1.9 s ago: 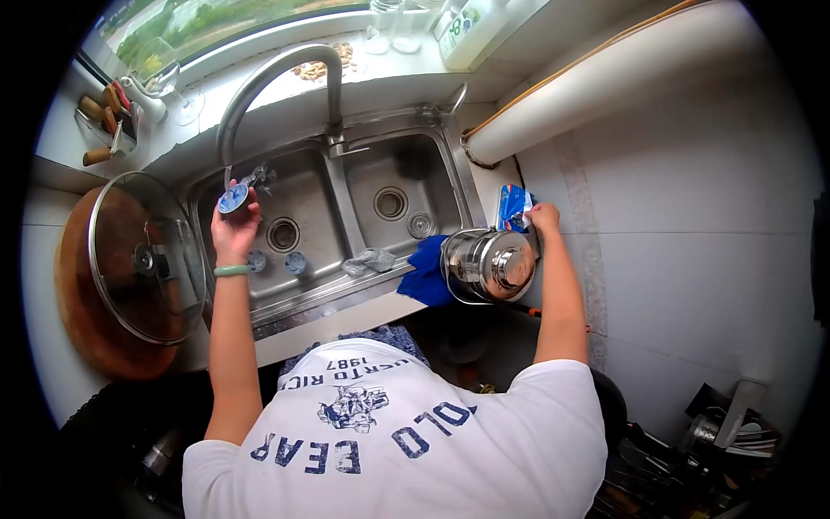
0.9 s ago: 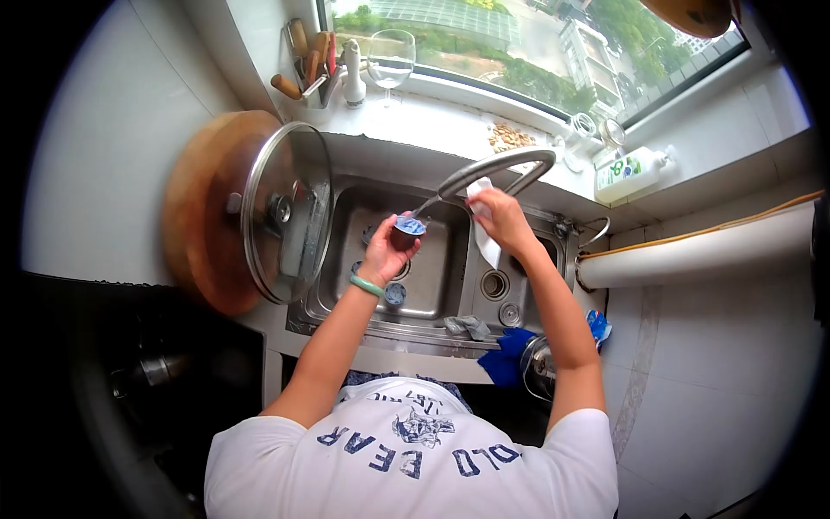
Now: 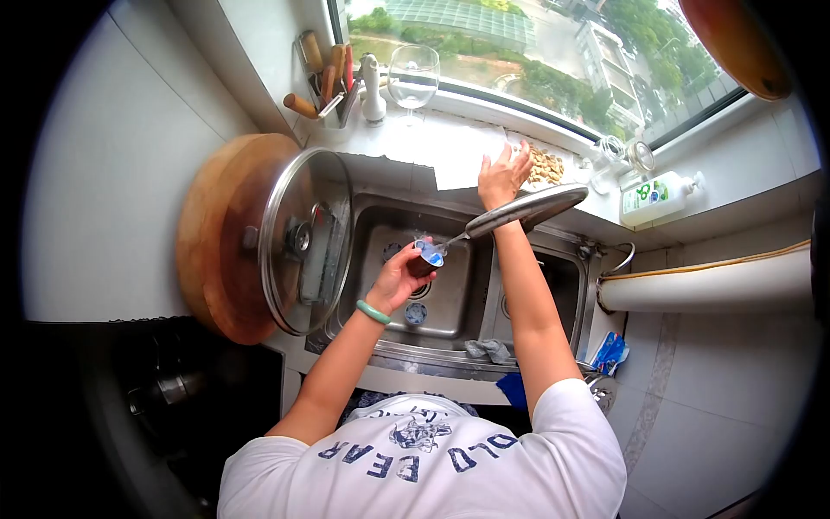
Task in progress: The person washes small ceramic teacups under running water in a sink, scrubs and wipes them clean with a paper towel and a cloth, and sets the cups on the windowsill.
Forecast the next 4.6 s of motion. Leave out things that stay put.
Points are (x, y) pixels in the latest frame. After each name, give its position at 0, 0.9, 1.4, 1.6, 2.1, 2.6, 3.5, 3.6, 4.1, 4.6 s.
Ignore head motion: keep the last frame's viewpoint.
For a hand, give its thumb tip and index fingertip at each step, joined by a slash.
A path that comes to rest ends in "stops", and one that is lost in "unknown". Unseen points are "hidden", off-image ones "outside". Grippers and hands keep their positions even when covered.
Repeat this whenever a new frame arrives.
brown teacup with blue-and-white interior: (425, 259) (411, 215) (466, 134) stops
brown teacup with blue-and-white interior: (378, 290) (378, 290) (378, 290) (378, 290) hidden hidden (401, 266) (401, 263) (401, 267) (398, 270)
left hand: (417, 250)/(430, 239) (419, 227)/(407, 197) (472, 152)/(466, 124) (472, 158)/(469, 126) (389, 283)/(390, 274) (390, 298)/(383, 279) (411, 287)/(407, 255) (404, 277)/(400, 253) (405, 269)/(402, 269) (403, 265)/(404, 260)
right hand: (492, 154)/(508, 144) (482, 254)/(485, 244) (483, 330)/(484, 320) (483, 335)/(483, 326) (462, 343)/(463, 333) (443, 346)/(444, 338) (401, 269)/(401, 260) (406, 268)/(404, 270) (411, 269)/(414, 269) (404, 270)/(404, 261)

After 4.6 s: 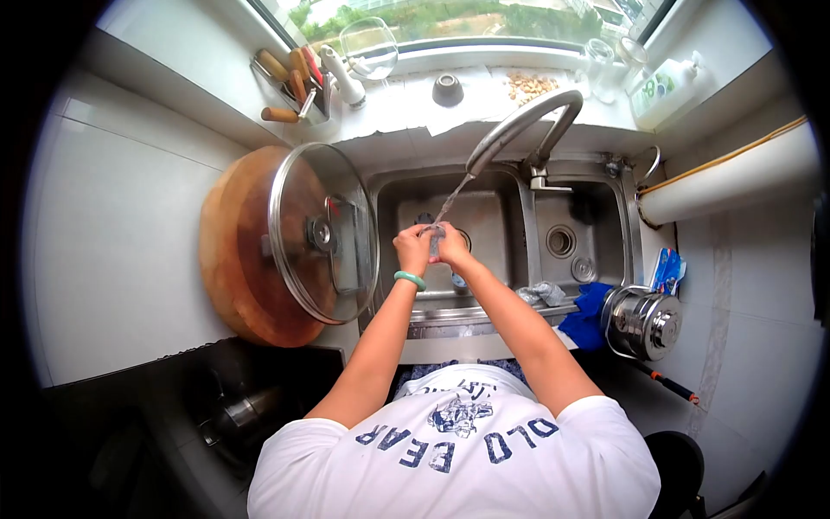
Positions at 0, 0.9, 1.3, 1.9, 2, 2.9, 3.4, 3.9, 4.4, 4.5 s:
brown teacup with blue-and-white interior: (433, 239) (437, 238) (436, 235) (441, 239) (440, 243) (469, 260) (466, 264) (469, 269) (488, 273) (486, 276)
silver-gray scrubbing cloth: (542, 293) (542, 293) (542, 293) (542, 293) (542, 293) (542, 293) (526, 290) (544, 273) (519, 285) (518, 285)
left hand: (429, 230)/(429, 225) (437, 223)/(436, 222) (428, 227)/(427, 220) (437, 229)/(429, 228) (439, 231)/(429, 230) (484, 272)/(469, 248) (489, 278)/(459, 249) (483, 279)/(466, 252) (505, 289)/(491, 252) (504, 292)/(487, 254)
right hand: (433, 236)/(432, 226) (440, 234)/(440, 243) (440, 238)/(439, 244) (444, 244)/(441, 251) (446, 248)/(444, 254) (481, 258)/(482, 269) (526, 285)/(526, 271) (546, 281)/(548, 268) (507, 278)/(503, 265) (498, 281)/(494, 267)

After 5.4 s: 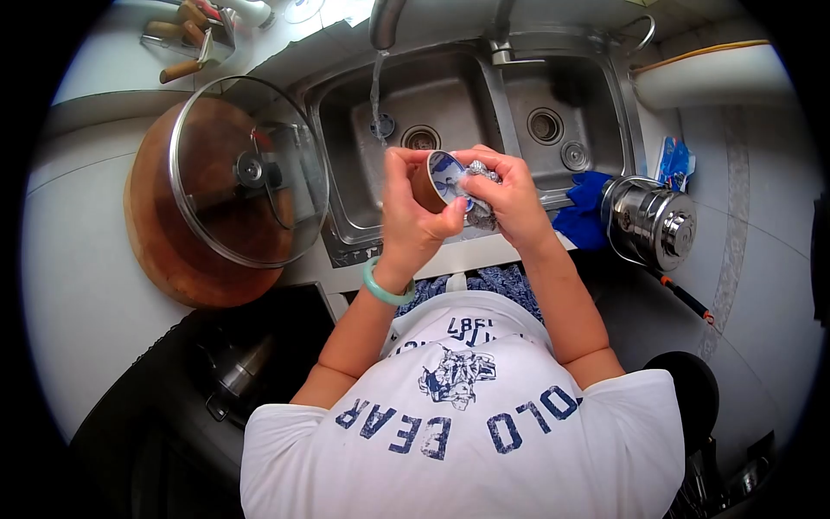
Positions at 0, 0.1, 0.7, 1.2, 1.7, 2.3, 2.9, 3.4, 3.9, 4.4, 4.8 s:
brown teacup with blue-and-white interior: (438, 182) (443, 184) (419, 174) (374, 123) (370, 128) (369, 133) (380, 139) (396, 150) (401, 141) (407, 140) (397, 136)
silver-gray scrubbing cloth: (479, 192) (469, 166) (505, 192) (490, 192) (517, 183) stops
left hand: (468, 199)/(429, 159) (476, 202)/(435, 160) (446, 196)/(408, 147) (374, 129)/(369, 112) (371, 142)/(353, 117) (372, 141)/(360, 123) (372, 151)/(373, 129) (393, 134)/(388, 134) (389, 140)/(394, 127) (407, 154)/(412, 136) (413, 149)/(393, 120)
right hand: (458, 173)/(449, 162) (456, 173)/(446, 160) (507, 191)/(501, 179) (495, 188)/(492, 174) (371, 132)/(366, 120) (384, 123)/(377, 126) (386, 140)/(385, 130) (404, 151)/(410, 161) (415, 140)/(414, 151) (417, 143)/(413, 141) (408, 136)/(398, 136)

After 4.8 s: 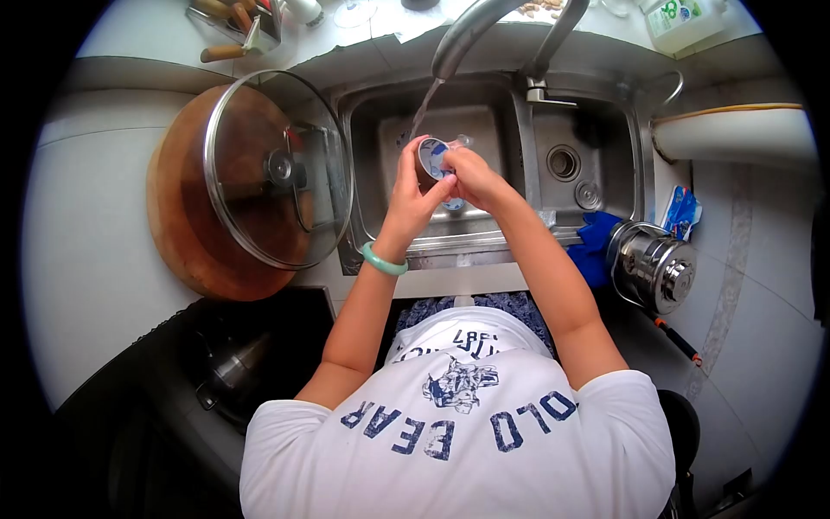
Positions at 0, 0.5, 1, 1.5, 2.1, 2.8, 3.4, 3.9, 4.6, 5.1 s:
brown teacup with blue-and-white interior: (433, 160) (422, 188) (425, 210) (424, 216) (429, 223) (431, 219) (426, 221) (429, 222) (408, 148) (412, 158)
left hand: (449, 176)/(433, 144) (439, 199)/(417, 173) (452, 221)/(411, 191) (463, 232)/(406, 198) (471, 238)/(407, 198) (411, 210)/(416, 191) (394, 192)/(412, 191) (394, 194)/(417, 195) (386, 125)/(420, 138) (393, 128)/(423, 144)
right hand: (443, 161)/(433, 159) (448, 190)/(432, 170) (432, 194)/(430, 195) (432, 197)/(424, 196) (442, 204)/(423, 196) (425, 193)/(442, 200) (427, 192)/(435, 201) (426, 193)/(440, 203) (425, 141)/(417, 140) (403, 141)/(414, 148)

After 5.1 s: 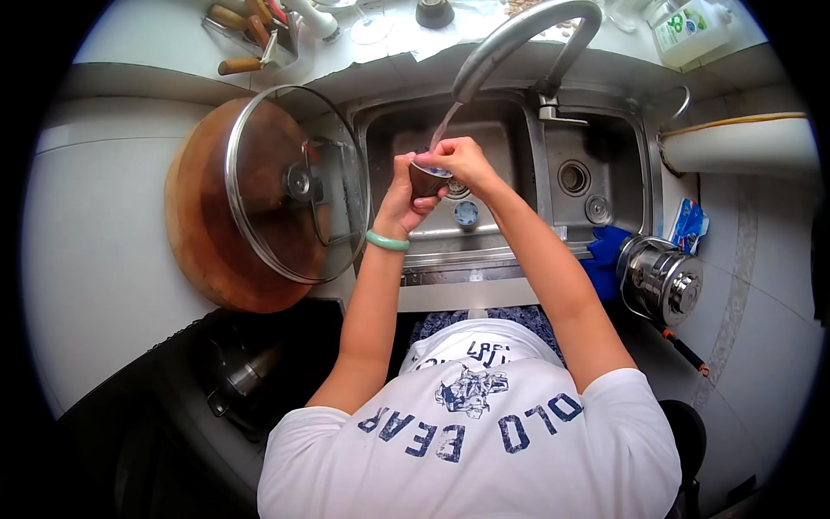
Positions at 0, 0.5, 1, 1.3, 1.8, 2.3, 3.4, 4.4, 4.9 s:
brown teacup with blue-and-white interior: (429, 176) (435, 186) (430, 174) (439, 169) (427, 158) (433, 162) (423, 168) (380, 139) outside
left hand: (411, 147)/(440, 163) (413, 156)/(452, 177) (417, 148)/(441, 169) (428, 144)/(451, 163) (402, 143)/(436, 148) (421, 151)/(428, 162) (403, 157)/(403, 158) (399, 150)/(370, 128) (450, 13)/outside
right hand: (420, 159)/(431, 165) (446, 180)/(431, 176) (434, 169)/(435, 163) (441, 174)/(437, 160) (428, 163)/(431, 153) (441, 132)/(431, 149) (424, 168)/(419, 155) (455, 189)/(454, 183) (497, 211)/(492, 204)

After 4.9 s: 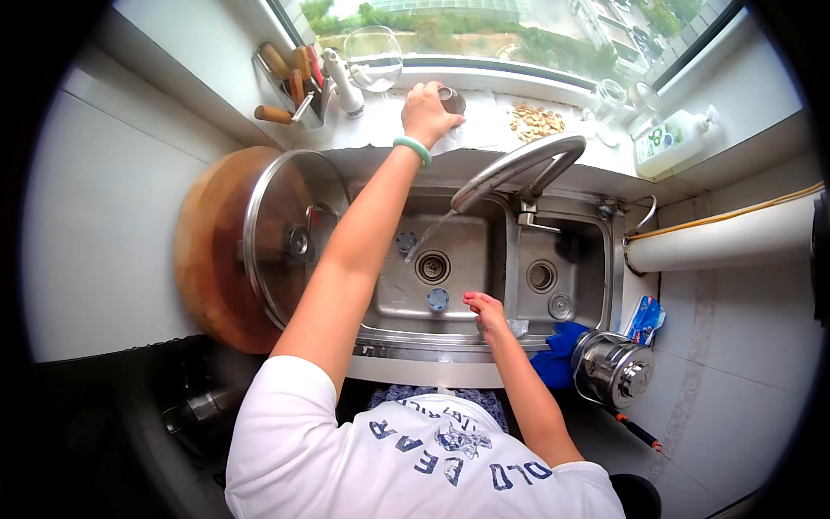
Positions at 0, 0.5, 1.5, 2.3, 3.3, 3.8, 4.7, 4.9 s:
brown teacup with blue-and-white interior: (437, 300) (437, 300) (429, 291) (417, 259) (418, 261) (416, 261) (418, 265) (422, 255)
left hand: (462, 118)/(441, 90) (457, 125)/(431, 85) (397, 309)/(399, 298) (420, 233)/(427, 249) (412, 245)/(423, 255) (406, 240)/(413, 245) (405, 227)/(430, 250) (402, 229)/(430, 239)
right hand: (468, 301)/(464, 294) (465, 299)/(461, 293) (429, 289)/(434, 287) (420, 261)/(421, 257) (417, 281)/(415, 275) (418, 284)/(421, 273) (416, 250)/(413, 244) (426, 244)/(422, 234)

